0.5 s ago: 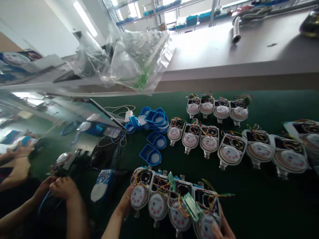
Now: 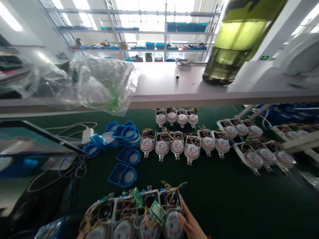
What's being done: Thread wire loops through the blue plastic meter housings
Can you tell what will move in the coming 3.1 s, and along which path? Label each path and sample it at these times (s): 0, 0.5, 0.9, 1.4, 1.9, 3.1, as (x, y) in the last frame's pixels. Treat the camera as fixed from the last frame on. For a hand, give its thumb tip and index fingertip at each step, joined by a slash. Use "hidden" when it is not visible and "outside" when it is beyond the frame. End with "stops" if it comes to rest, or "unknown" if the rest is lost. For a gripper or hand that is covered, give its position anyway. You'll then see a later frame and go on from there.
row of four white water meters: (136, 220) (180, 174) stops
row of three white water meters: (207, 143) (207, 143) (208, 142) (210, 143) (219, 159) (223, 200)
right hand: (180, 213)/(177, 195) (230, 152)/(229, 148) (226, 140)/(225, 138) (223, 138)/(219, 135) (234, 156)/(230, 149) (236, 166)/(225, 159)

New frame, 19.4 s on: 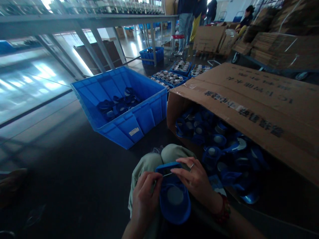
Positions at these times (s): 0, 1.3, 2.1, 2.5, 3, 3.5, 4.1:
thin white wire loop: (167, 176) (168, 174) (169, 169) (169, 167) (170, 190) (169, 192) hidden
blue plastic meter housing: (173, 193) (174, 192) (174, 191) (174, 191) (174, 208) (179, 220) (182, 225)
left hand: (160, 179)/(162, 178) (159, 177)/(158, 181) (160, 168)/(159, 172) (160, 168)/(159, 168) (159, 197)/(160, 194) (165, 198)/(166, 188) (172, 194)/(173, 194)
right hand: (178, 170)/(172, 170) (178, 172)/(184, 180) (179, 165)/(183, 171) (179, 164)/(178, 165) (182, 186)/(178, 186) (176, 183)/(173, 184) (178, 185)/(176, 185)

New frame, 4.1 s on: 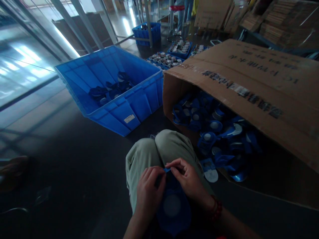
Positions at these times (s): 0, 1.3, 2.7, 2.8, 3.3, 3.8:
blue plastic meter housing: (172, 200) (173, 206) (173, 209) (173, 210) (176, 206) (177, 207)
left hand: (164, 175)/(165, 175) (167, 177)/(163, 179) (154, 197)/(154, 178) (156, 200)/(153, 178) (166, 203)/(172, 194) (171, 198)/(174, 200)
right hand: (170, 166)/(168, 167) (173, 175)/(174, 172) (180, 187)/(174, 174) (181, 191)/(174, 173) (186, 198)/(178, 171) (187, 184)/(177, 171)

